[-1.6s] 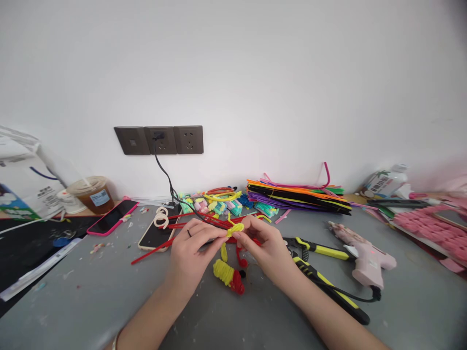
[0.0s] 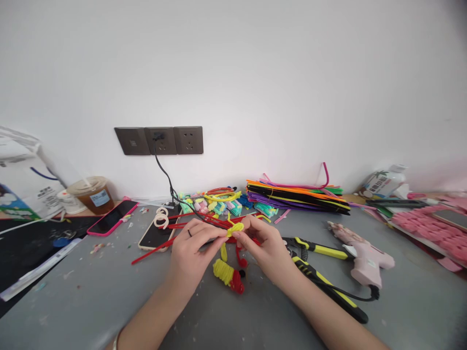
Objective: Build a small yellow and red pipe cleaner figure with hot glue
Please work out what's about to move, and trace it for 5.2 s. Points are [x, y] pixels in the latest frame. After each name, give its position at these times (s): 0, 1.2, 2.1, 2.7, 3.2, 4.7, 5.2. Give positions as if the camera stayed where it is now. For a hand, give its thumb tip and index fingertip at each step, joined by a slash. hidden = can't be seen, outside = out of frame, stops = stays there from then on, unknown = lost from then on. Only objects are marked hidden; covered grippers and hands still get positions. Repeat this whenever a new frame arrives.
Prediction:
small yellow pipe cleaner limb: [236, 228] [235, 229] [233, 229] [248, 209] [256, 205] [242, 214] [235, 213]
yellow and red pipe cleaner body: [228, 275] [228, 275] [228, 275] [227, 276] [228, 273] [223, 234] [225, 276]
left hand: [224, 234]/[227, 234] [224, 235]/[227, 236] [223, 233]/[226, 235] [232, 303]/[235, 269] [224, 283]/[229, 266] [224, 232]/[219, 227] [228, 243]/[222, 250]
right hand: [231, 230]/[242, 241] [231, 229]/[242, 242] [236, 224]/[239, 232] [250, 209]/[254, 215] [258, 202]/[256, 211] [251, 209]/[253, 218] [242, 220]/[245, 220]

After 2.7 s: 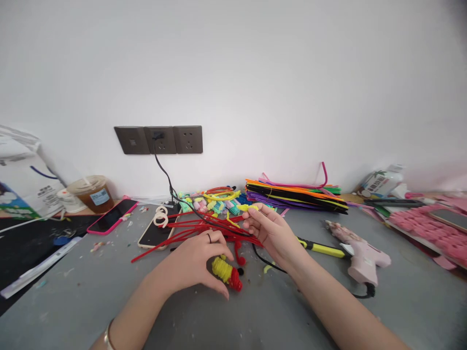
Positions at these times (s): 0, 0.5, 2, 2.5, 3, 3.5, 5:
small yellow pipe cleaner limb: [247, 208] [255, 203] [241, 213] [234, 212] [226, 226] [226, 228] [225, 230]
yellow and red pipe cleaner body: [226, 273] [227, 271] [222, 232] [224, 273] stops
left hand: [231, 300]/[234, 267] [223, 280]/[228, 264] [223, 230]/[218, 226] [227, 241]/[221, 248] [219, 229]/[220, 227] stops
right hand: [248, 208]/[253, 213] [257, 201]/[255, 210] [250, 207]/[252, 216] [240, 218]/[244, 218] [234, 229]/[233, 230] [231, 229]/[236, 227] [230, 231]/[232, 230]

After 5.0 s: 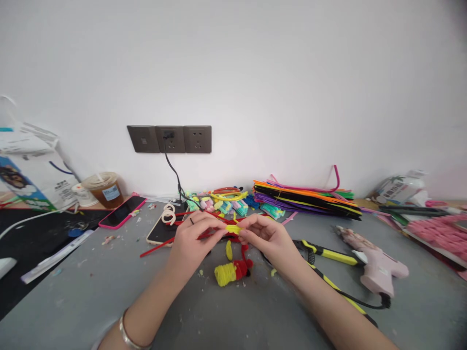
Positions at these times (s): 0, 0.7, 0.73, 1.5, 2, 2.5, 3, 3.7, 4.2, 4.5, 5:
small yellow pipe cleaner limb: [233, 229] [234, 231] [234, 231] [234, 232] [238, 236] [240, 231] [247, 221] [244, 228] [232, 244] [232, 247] [232, 256]
small yellow pipe cleaner limb: [229, 251] [229, 251] [229, 251] [229, 251] [229, 251] [229, 251] [229, 248] [224, 226] [216, 239] [214, 248] [216, 260]
left hand: [225, 227]/[226, 229] [224, 225]/[226, 230] [224, 224]/[226, 230] [222, 223]/[224, 228] [227, 229]/[229, 232] [221, 224]/[227, 223] [230, 255]/[226, 250] [230, 230]/[222, 225] [219, 238]/[214, 239] [217, 248]/[211, 247] [218, 245]/[210, 251]
right hand: [238, 231]/[240, 230] [235, 235]/[241, 236] [235, 236]/[241, 236] [236, 236]/[242, 235] [238, 234]/[241, 239] [239, 234]/[243, 238] [246, 225]/[249, 229] [243, 229]/[250, 233] [234, 247]/[240, 246] [239, 248]/[240, 247] [236, 245]/[241, 250]

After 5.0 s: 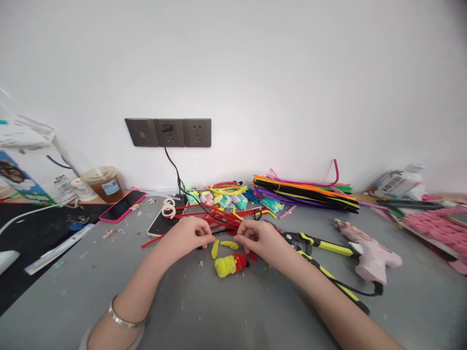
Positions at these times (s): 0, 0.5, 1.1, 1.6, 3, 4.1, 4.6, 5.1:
yellow and red pipe cleaner body: [231, 264] [231, 264] [232, 269] [229, 224] [227, 222] [223, 211] [217, 208] [234, 240]
small red pipe cleaner piece with yellow tip: [250, 256] [250, 256] [246, 245] hidden hidden hidden [252, 246] [252, 246]
left hand: [217, 237]/[210, 243] [226, 229]/[207, 242] [234, 286]/[220, 269] [229, 220]/[234, 233] [230, 220]/[234, 213] [227, 212]/[226, 207] [222, 206]/[214, 207] [238, 242]/[246, 236]
right hand: [235, 238]/[240, 242] [240, 223]/[249, 240] [254, 241]/[248, 245] [248, 219]/[247, 223] [250, 224]/[248, 222] [246, 222]/[247, 224] [241, 235]/[248, 241] [249, 227]/[241, 223]

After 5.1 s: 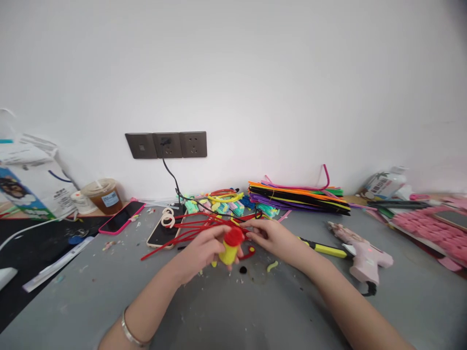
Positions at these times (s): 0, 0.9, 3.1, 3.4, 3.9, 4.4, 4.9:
yellow and red pipe cleaner body: [231, 246] [246, 268] [230, 232] [231, 234] [229, 232] [224, 223] [228, 224]
pink hot glue gun: [365, 256] [365, 256] hidden [371, 254] [401, 229] [296, 230] [281, 243]
left hand: [235, 248]/[242, 242] [250, 276]/[228, 260] [235, 235]/[229, 229] [238, 240]/[230, 227] [236, 237]/[227, 229] [228, 227]/[224, 215] [231, 231]/[227, 219]
right hand: [247, 233]/[239, 230] [246, 238]/[254, 242] unknown

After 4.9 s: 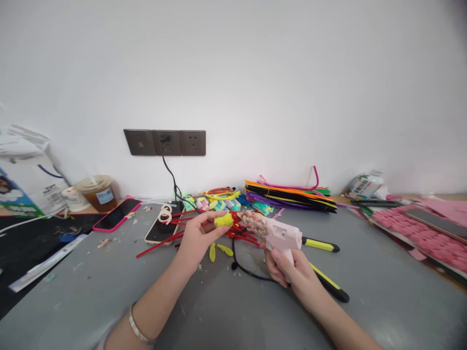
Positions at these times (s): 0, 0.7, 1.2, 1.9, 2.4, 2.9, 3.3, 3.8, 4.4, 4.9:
pink hot glue gun: [278, 234] [278, 238] [279, 239] [279, 239] [299, 238] [295, 239] [356, 245] [351, 243] [278, 238] [279, 239]
left hand: [230, 226]/[226, 214] [231, 226]/[225, 216] [230, 224]/[222, 215] [228, 223]/[219, 212] [228, 220]/[221, 212] [230, 225]/[221, 217] [228, 224]/[214, 221] [231, 227]/[214, 224] stops
right hand: [270, 246]/[263, 255] [267, 250]/[270, 264] [267, 251]/[275, 268] [266, 253]/[274, 271] [289, 252]/[288, 278] [291, 252]/[285, 276] [347, 241]/[329, 243] [342, 246]/[327, 252] [259, 250]/[277, 280] [260, 251]/[278, 279]

